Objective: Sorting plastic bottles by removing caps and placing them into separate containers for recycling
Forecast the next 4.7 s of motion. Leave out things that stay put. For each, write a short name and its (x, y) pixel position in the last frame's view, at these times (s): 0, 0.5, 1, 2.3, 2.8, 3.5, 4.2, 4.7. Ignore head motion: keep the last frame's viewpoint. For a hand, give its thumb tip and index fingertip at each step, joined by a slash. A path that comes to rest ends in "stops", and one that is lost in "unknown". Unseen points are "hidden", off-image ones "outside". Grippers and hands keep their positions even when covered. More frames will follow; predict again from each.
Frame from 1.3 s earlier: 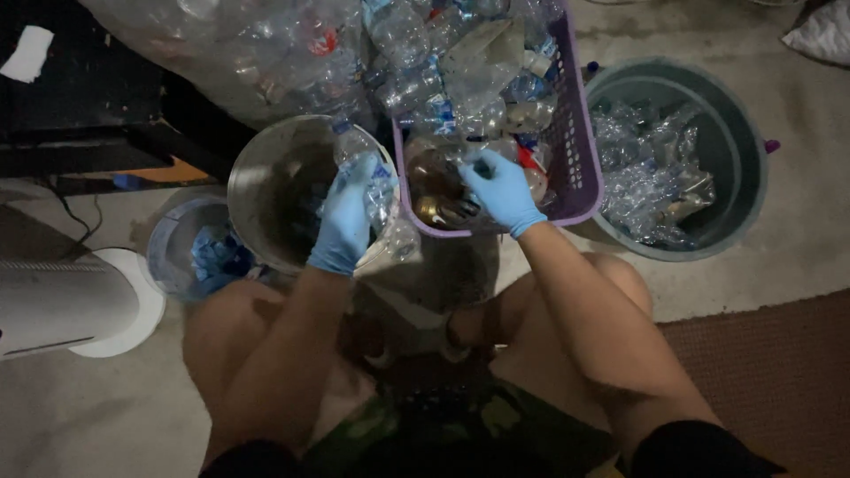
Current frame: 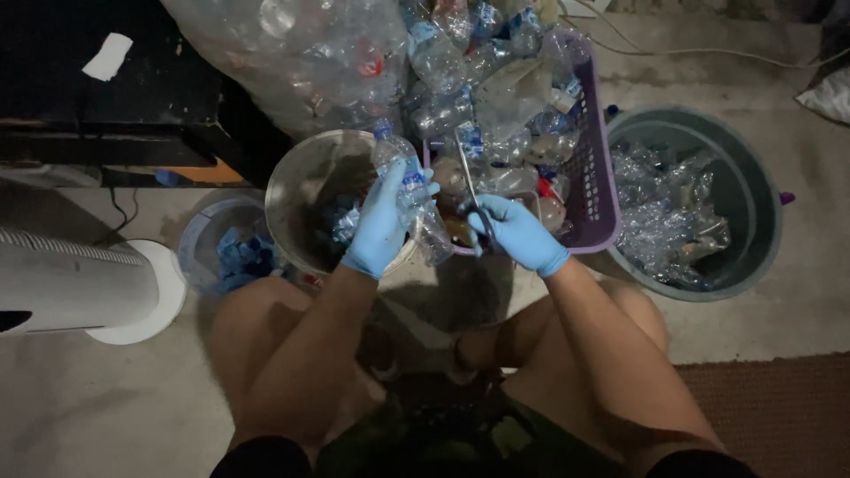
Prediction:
clear plastic bottle with blue label: (410, 190) (403, 187) (402, 188) (389, 178) (402, 186) (408, 193) (466, 202) (468, 202)
dark-handled scissors: (475, 202) (465, 243) (461, 238) (483, 199) (469, 219) (464, 214) hidden hidden
left hand: (400, 164)/(411, 165) (400, 157)/(398, 159) (398, 155)/(398, 154) (382, 147)/(380, 146) (402, 159)/(400, 160) (410, 164)/(402, 163) (470, 202)/(439, 165) (466, 203)/(459, 199)
right hand: (462, 216)/(461, 218) (472, 251)/(453, 261) (463, 245)/(456, 261) (483, 216)/(486, 208) (467, 236)/(475, 231) (466, 224)/(468, 215) (474, 193)/(474, 195) (470, 195)/(478, 194)

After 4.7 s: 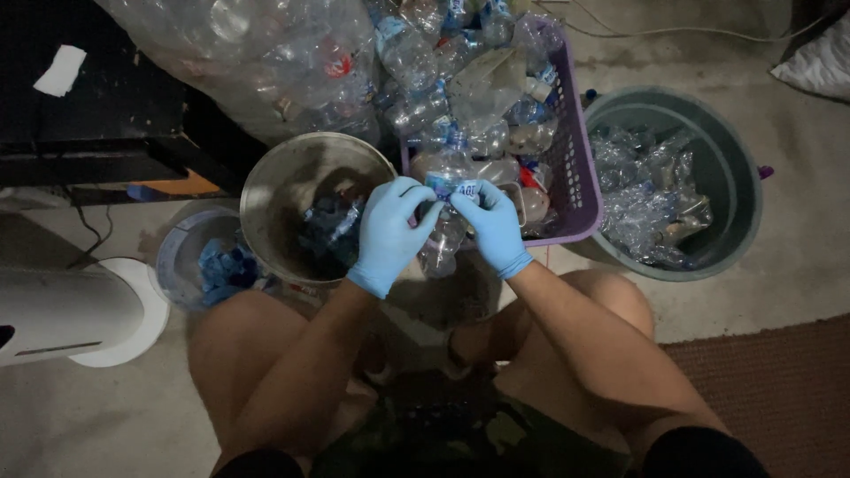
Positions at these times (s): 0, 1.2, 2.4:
left hand: (442, 203)/(435, 200) (439, 200)/(424, 186) (434, 201)/(420, 198)
right hand: (446, 195)/(454, 193) (457, 184)/(462, 169) (434, 229)/(438, 184)

